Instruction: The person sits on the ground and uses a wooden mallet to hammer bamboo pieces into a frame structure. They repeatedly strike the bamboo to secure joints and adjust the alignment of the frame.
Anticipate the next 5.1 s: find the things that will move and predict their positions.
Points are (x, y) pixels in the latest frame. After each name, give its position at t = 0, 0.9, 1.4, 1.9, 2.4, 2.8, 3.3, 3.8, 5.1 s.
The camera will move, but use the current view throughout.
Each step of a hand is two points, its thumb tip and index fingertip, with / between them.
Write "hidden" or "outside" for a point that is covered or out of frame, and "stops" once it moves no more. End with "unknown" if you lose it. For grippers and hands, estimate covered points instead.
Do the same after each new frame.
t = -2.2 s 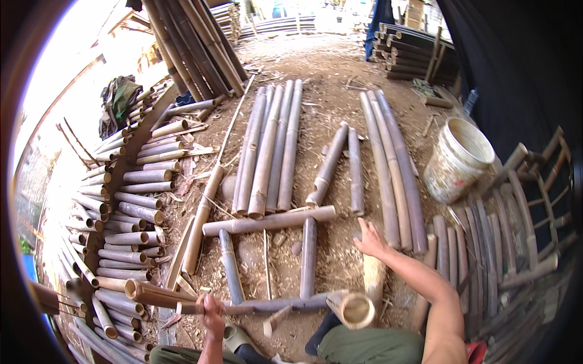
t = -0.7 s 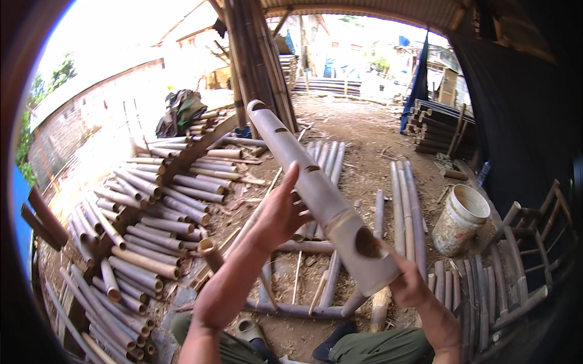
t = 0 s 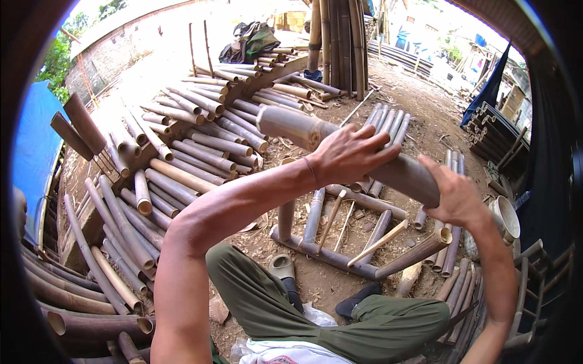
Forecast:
thick bamboo pole with holes: (355, 153) (361, 179) (358, 181) (358, 187) (356, 189) (360, 193) (362, 186) (365, 185) (367, 191)
frayed bamboo mallet: (409, 278) (409, 278) (409, 278) (409, 278) (409, 278) (409, 278) (409, 278) (409, 278) (471, 289)
left hand: (377, 176)/(401, 145) (310, 147)/(306, 152) (303, 141)/(289, 150) (322, 126)/(299, 136) (320, 146)/(290, 158) (334, 209)/(346, 161) (332, 197)/(345, 168) (329, 196)/(343, 162) (358, 198)/(333, 177)
right hand: (432, 207)/(426, 153) (409, 202)/(398, 169) (401, 200)/(393, 173) (404, 204)/(394, 177) (403, 202)/(391, 179) (400, 213)/(380, 172) (398, 213)/(391, 177) (326, 205)/(333, 203) (425, 312)/(438, 285)

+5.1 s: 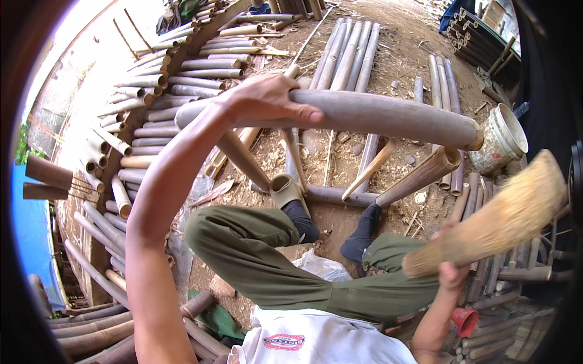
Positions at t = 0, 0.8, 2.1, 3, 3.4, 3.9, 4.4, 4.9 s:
thick bamboo pole with holes: (339, 110) (330, 113) (337, 113) (367, 116) (360, 113) (357, 114) (364, 114) (372, 114)
frayed bamboo mallet: (492, 226) (307, 183) (326, 236) (391, 215) (364, 205) (359, 227) (373, 212) (498, 220)
left hand: (315, 123)/(283, 105) (323, 126)/(299, 106) (327, 139)/(318, 95) (367, 137)/(392, 95) (359, 143)/(377, 95) (362, 139)/(374, 96) (359, 139)/(374, 96) (367, 138)/(390, 99)
right hand: (439, 258)/(450, 218) (332, 229)/(341, 196) (353, 261)/(367, 228) (366, 255)/(390, 231) (365, 248)/(389, 222) (387, 232)/(402, 204) (391, 238)/(409, 210) (475, 246)/(477, 226)

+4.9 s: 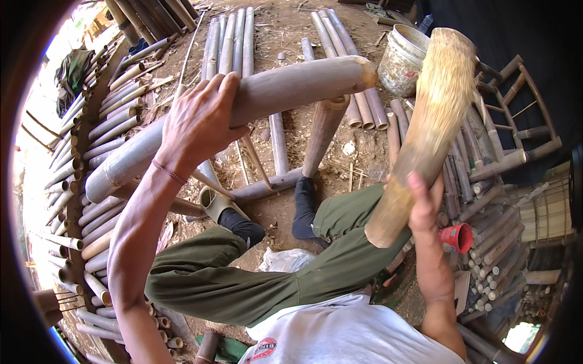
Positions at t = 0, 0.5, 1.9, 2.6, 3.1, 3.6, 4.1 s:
thick bamboo pole with holes: (230, 103) (230, 108) (220, 111) (194, 123) (170, 131) (151, 140) (160, 136)
frayed bamboo mallet: (428, 136) (351, 174) (369, 84) (344, 49) (283, 86) (256, 89) (188, 42)
left hand: (238, 127)/(239, 77) (238, 132)/(236, 85) (250, 127)/(248, 87) (171, 162)/(160, 115) (169, 158)/(146, 121) (112, 152)/(117, 150) (122, 138)/(116, 163)
right hand: (414, 176)/(411, 151) (366, 160)/(341, 176) (369, 92)/(376, 46) (332, 72)/(347, 9) (274, 103)/(293, 43) (245, 105)/(258, 49) (161, 71)/(188, 5)

